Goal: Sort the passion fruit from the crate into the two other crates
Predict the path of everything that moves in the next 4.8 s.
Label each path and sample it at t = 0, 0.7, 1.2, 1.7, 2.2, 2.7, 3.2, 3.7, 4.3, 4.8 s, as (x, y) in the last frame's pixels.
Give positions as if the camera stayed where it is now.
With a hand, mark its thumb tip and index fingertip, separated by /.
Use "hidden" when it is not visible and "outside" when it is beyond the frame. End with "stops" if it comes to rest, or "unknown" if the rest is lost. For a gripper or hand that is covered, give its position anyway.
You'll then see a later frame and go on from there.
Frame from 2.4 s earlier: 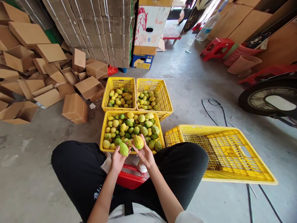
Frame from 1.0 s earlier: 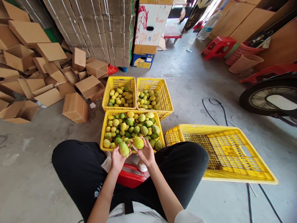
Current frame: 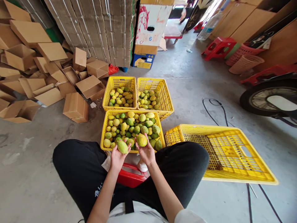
light green oval fruit: (123, 147) (123, 149) (123, 150) (124, 148) (122, 149) (129, 151) (124, 153) (126, 152) (126, 151) (124, 153)
yellow-green oval fruit: (142, 140) (140, 141) (138, 143) (141, 142) (138, 143) stops
left hand: (119, 143)/(121, 141) (119, 145)/(121, 141) (123, 145)/(123, 143) (120, 144)/(121, 138) (122, 144)/(119, 140) (128, 146)/(126, 142) (127, 147)/(122, 145) (128, 146)/(124, 143) (124, 145)/(124, 141) (127, 146)/(123, 144)
right hand: (146, 137)/(144, 131) (144, 140)/(141, 135) (141, 141)/(138, 138) (145, 139)/(143, 136) (141, 140)/(138, 139) (141, 141)/(142, 137) (139, 143)/(136, 139) (138, 141)/(139, 138) (142, 141)/(138, 138) (139, 141)/(138, 140)

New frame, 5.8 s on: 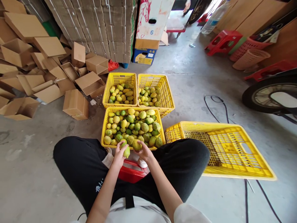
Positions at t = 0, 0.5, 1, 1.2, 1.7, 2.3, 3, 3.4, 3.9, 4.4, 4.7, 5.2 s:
light green oval fruit: (125, 151) (123, 152) (132, 138) (151, 99) hidden hidden hidden hidden hidden hidden hidden hidden
yellow-green oval fruit: (137, 145) (131, 110) hidden hidden hidden hidden hidden hidden hidden hidden hidden hidden
small yellow fruit: hidden hidden hidden hidden hidden hidden (129, 140) (128, 141) (128, 142) (123, 141) (123, 138) (125, 138)
mottled green-yellow fruit: (145, 127) (145, 127) (145, 127) (145, 127) (145, 127) (145, 127) (145, 127) (145, 128) (148, 128) (143, 132) (142, 133) (138, 135)
left hand: (129, 144)/(123, 142) (123, 145)/(121, 143) (131, 122)/(132, 124) (138, 103)/(141, 102) (129, 143)/(127, 138) (130, 141)/(126, 138) (132, 134)/(130, 135) (134, 139)/(130, 139) (132, 137)/(128, 139) (125, 134)/(123, 137) (121, 131)/(121, 133) (124, 129)/(124, 133)
right hand: (138, 141)/(138, 140) (139, 113)/(135, 111) (170, 134)/(169, 127) (173, 142)/(172, 136) (154, 143)/(152, 139) (145, 143)/(145, 143) (140, 126)/(144, 121) (140, 133)/(141, 126) (144, 130)/(146, 126) (144, 126)/(143, 125) (144, 128)/(142, 128) (140, 127)/(138, 129)

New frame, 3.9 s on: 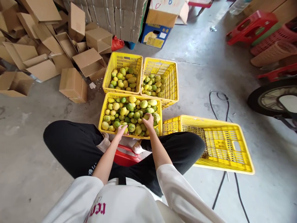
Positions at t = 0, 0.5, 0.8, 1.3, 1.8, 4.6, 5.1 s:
small yellow fruit: (125, 129) (121, 128) (120, 125) (123, 125) (123, 126) (123, 127) (125, 128)
mottled green-yellow fruit: (147, 117) (142, 121) (140, 122) (137, 123) (135, 125) stops
left hand: (129, 124)/(126, 126) (123, 121)/(121, 124) (120, 118)/(119, 120) (123, 116)/(123, 120) (121, 118)/(121, 122) (122, 119)/(124, 122) (125, 120)/(124, 123)
right hand: (142, 119)/(145, 115) (144, 115)/(143, 114) (143, 117)/(141, 116) (139, 116)/(137, 117) (138, 117)/(133, 118) (136, 117)/(134, 120) (132, 118)/(133, 120)

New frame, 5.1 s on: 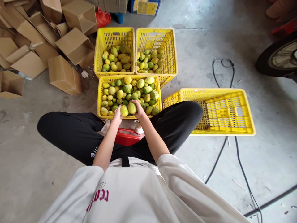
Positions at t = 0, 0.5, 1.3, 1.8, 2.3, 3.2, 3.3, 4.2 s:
left hand: (122, 103)/(122, 106) (128, 106)/(125, 107) (125, 105)/(124, 108) (127, 106)/(122, 107) (120, 105)/(121, 107) unknown

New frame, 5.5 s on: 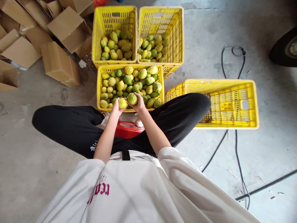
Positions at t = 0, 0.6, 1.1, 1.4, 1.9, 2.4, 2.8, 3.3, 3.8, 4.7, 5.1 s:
mottled green-yellow fruit: (132, 98) (131, 98) (133, 98) (132, 100) (134, 100) (133, 100) (133, 100) (131, 99) (131, 99) (133, 101) (130, 57)

